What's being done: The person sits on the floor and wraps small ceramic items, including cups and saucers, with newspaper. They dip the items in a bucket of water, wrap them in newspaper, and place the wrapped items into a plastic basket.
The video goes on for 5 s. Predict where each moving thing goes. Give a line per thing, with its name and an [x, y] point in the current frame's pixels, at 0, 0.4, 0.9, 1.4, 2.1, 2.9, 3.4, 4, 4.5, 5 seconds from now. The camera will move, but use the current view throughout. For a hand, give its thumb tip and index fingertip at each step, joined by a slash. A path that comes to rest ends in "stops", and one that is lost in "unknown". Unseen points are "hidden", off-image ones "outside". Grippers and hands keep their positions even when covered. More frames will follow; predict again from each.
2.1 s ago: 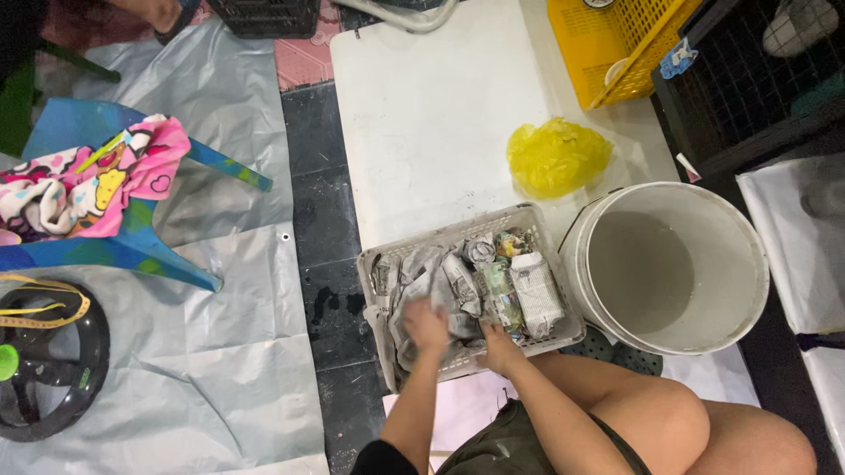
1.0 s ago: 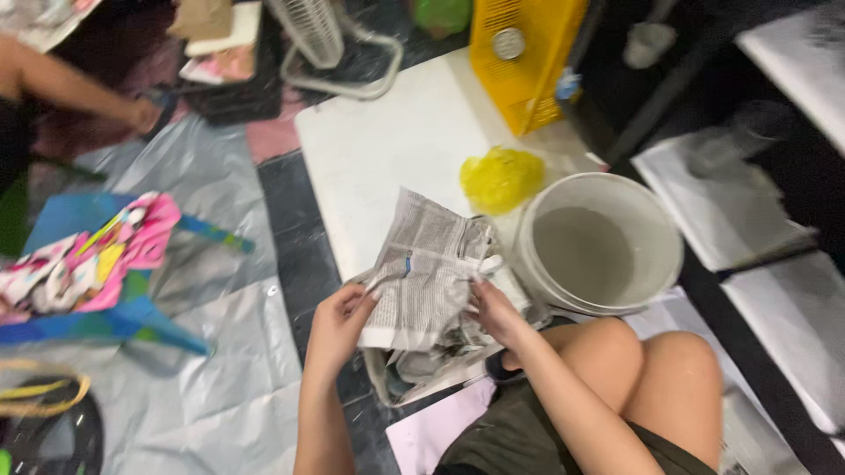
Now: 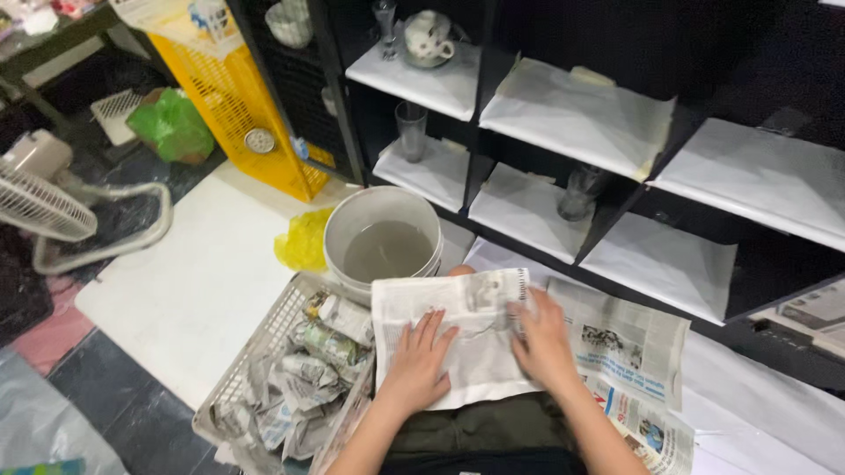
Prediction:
newspaper sheet with colourful print: [456, 340] [450, 345] [462, 337] [457, 326] [465, 325] [464, 304] [465, 306] [460, 313] [442, 306] [425, 311]
white floral teacup: [428, 46] [428, 46] [428, 46] [428, 46] [428, 46] [428, 46] [426, 41] [382, 74] [404, 250] [398, 279]
patterned ceramic lid with knob: [426, 28] [426, 28] [426, 28] [416, 26] [439, 9] [445, 83] [452, 89] stops
left hand: [444, 376]/[450, 320] [436, 353]/[414, 317] [451, 355]/[436, 308] [451, 347]/[447, 338] [449, 355]/[454, 347] [430, 326]/[420, 289] [434, 334]/[429, 298] [435, 330]/[431, 299] [436, 330]/[433, 305] [435, 329]/[441, 321]
right hand: [513, 336]/[512, 304] [496, 341]/[493, 307] [467, 209]/[470, 175] [412, 53]/[426, 6] [433, 12]/[440, 3] [444, 105]/[446, 101] [450, 54]/[459, 42] [419, 80]/[423, 80] [414, 246]/[417, 248] [396, 277]/[394, 275]

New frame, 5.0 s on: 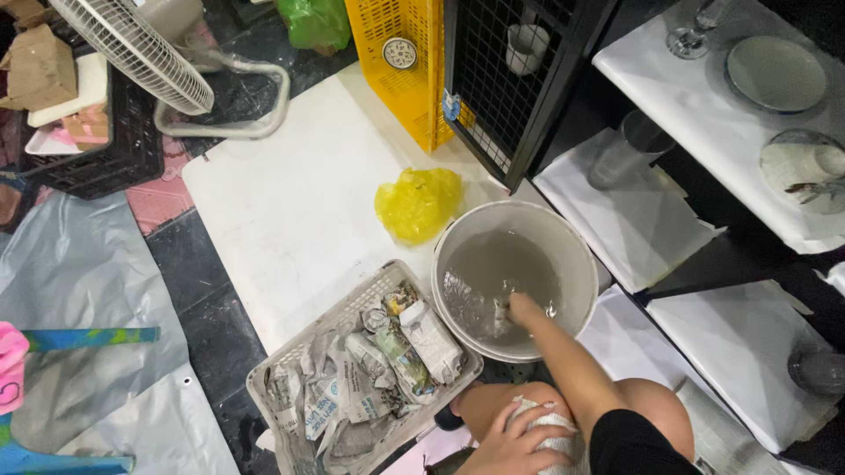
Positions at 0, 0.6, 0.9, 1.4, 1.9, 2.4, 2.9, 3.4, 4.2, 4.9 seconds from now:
newspaper sheet with colourful print: [544, 435] [572, 472] [548, 443] [515, 428] [557, 461] outside outside outside outside outside
white floral teacup: [503, 314] [518, 273] [524, 275] [478, 310] [530, 259] [530, 278] [544, 297] [610, 355] outside hidden
left hand: [551, 474]/[562, 466] [545, 436]/[512, 357] [522, 388]/[497, 333] [502, 380]/[480, 329] [521, 413]/[499, 357] [522, 429]/[500, 373] [520, 439]/[489, 377] [515, 455]/[490, 387] outside/[469, 425] outside
right hand: [501, 310]/[499, 304] [539, 276]/[534, 270] [531, 285]/[532, 283] [490, 309]/[492, 312] [537, 275]/[535, 268] [553, 297]/[543, 284] [559, 301]/[555, 295] [620, 371]/[622, 357] outside outside

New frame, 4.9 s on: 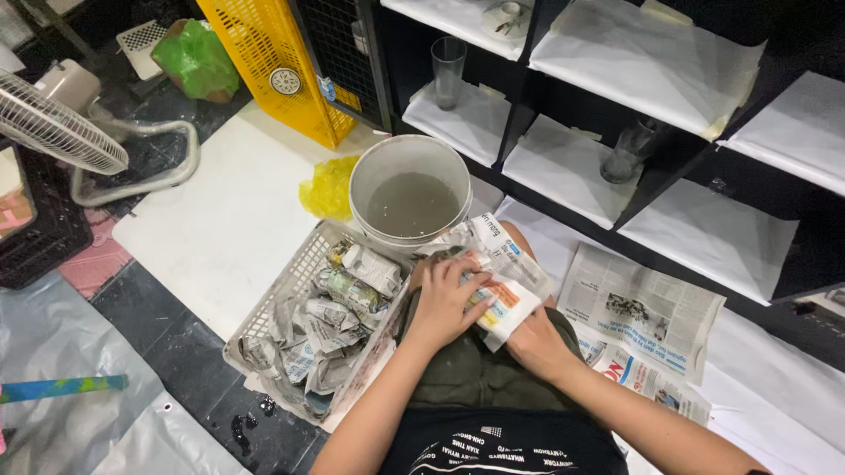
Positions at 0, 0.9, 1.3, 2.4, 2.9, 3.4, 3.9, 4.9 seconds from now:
newspaper sheet with colourful print: [495, 280] [468, 271] [447, 254] [478, 265] [469, 263] [462, 266] [455, 264] [323, 265]
left hand: [489, 302]/[486, 276] [461, 274]/[458, 258] [451, 263]/[401, 246] [460, 239]/[460, 239] [476, 268]/[466, 236] [442, 245]/[450, 227] [444, 259]/[429, 234] [310, 273]/[308, 278]
right hand: [503, 335]/[486, 310] [463, 340]/[492, 279] [468, 354]/[454, 276] [505, 254]/[484, 241] [488, 230]/[474, 221] [476, 221]/[457, 222] [476, 232]/[455, 236] [409, 253]/[401, 264]

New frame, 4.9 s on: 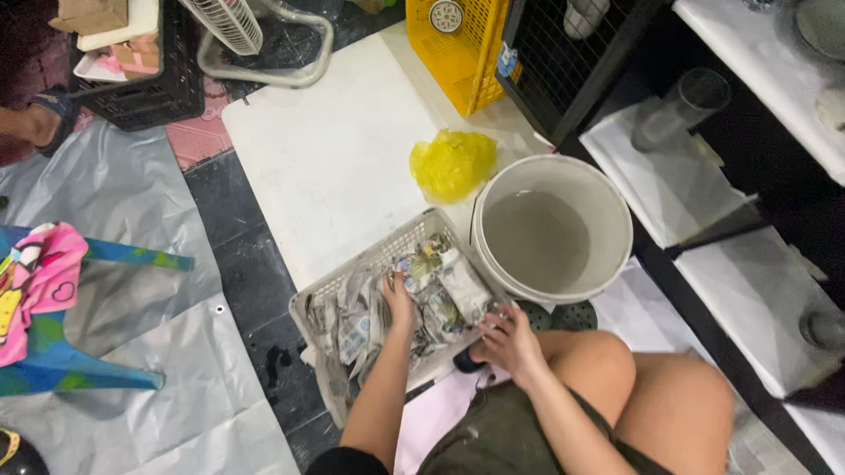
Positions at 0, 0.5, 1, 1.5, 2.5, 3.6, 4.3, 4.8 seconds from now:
newspaper sheet with colourful print: [415, 269] [410, 253] [406, 253] [399, 254] [400, 262] stops
newspaper sheet with blue headline and photo: hidden hidden hidden hidden [335, 350] [603, 427] [578, 420] [565, 421]
left hand: [397, 268]/[390, 265] [392, 245]/[380, 250] [396, 256]/[382, 260] [390, 263]/[369, 264] [297, 364]/[285, 360] [513, 407]/[513, 375] [503, 353]/[495, 325] [505, 357]/[491, 312]
right hand: [514, 308]/[497, 308] [449, 298]/[448, 284] [424, 269]/[422, 241] [422, 290]/[412, 266] [399, 346]/[393, 332] [720, 446]/[696, 400] [710, 462]/[755, 447] [599, 431]/[613, 390]

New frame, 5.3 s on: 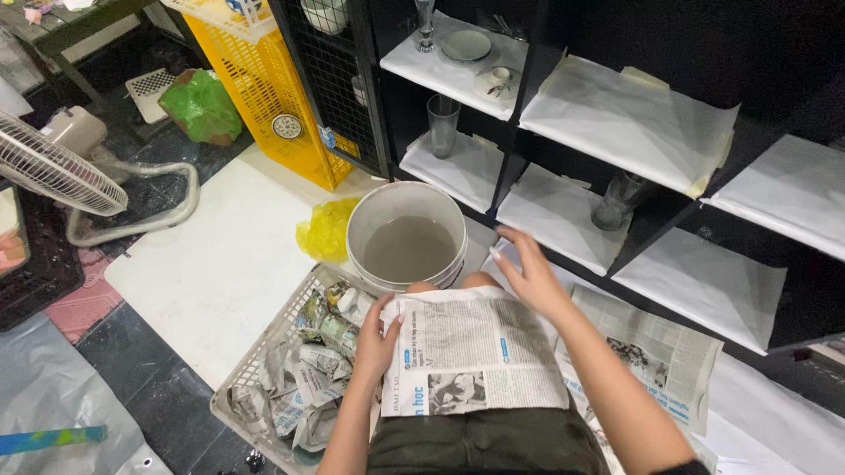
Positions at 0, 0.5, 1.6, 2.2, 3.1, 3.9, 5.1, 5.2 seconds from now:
small plain saucer with dark rim: [466, 46] [466, 46] [433, 135] [478, 324] [476, 335] hidden hidden hidden
newspaper sheet with blue headline and photo: [469, 351] [472, 349] [466, 337] [443, 355] [464, 351] [496, 335] [508, 338] [494, 346]
left hand: [400, 318]/[391, 294] [400, 307]/[401, 289] [390, 306]/[389, 289] [382, 344]/[364, 319] [434, 362]/[441, 359] [464, 323]/[451, 316] [466, 335]/[461, 318] [465, 342]/[457, 316]
right hand: [499, 258]/[502, 232] [469, 111]/[478, 75] [457, 163]/[449, 152] [506, 355]/[488, 336] [492, 412]/[487, 348] [520, 351]/[520, 339] [531, 331]/[532, 320] [524, 326]/[524, 317]

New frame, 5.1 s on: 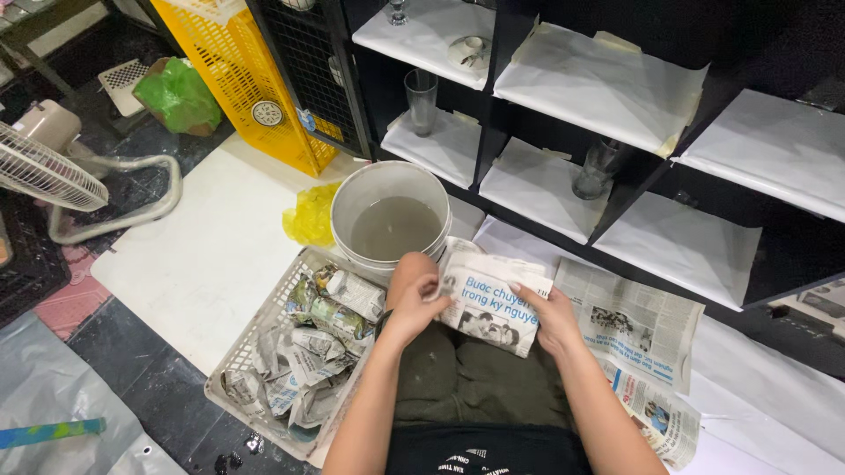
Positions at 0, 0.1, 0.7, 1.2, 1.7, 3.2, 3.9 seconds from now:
newspaper sheet with blue headline and photo: [494, 298] [480, 306] [463, 306] [463, 308] [476, 321] [454, 314] [471, 283]
left hand: [452, 296]/[447, 282] [451, 303]/[443, 279] [446, 314]/[462, 292] [456, 341]/[448, 307] [457, 342]/[468, 310] [449, 315]/[434, 295] [456, 272]/[457, 245]
right hand: [515, 290]/[517, 280] [509, 286]/[508, 278] [481, 300]/[464, 273] [448, 304]/[447, 276] [485, 297]/[485, 272] [468, 320]/[459, 291] [484, 285]/[476, 272]

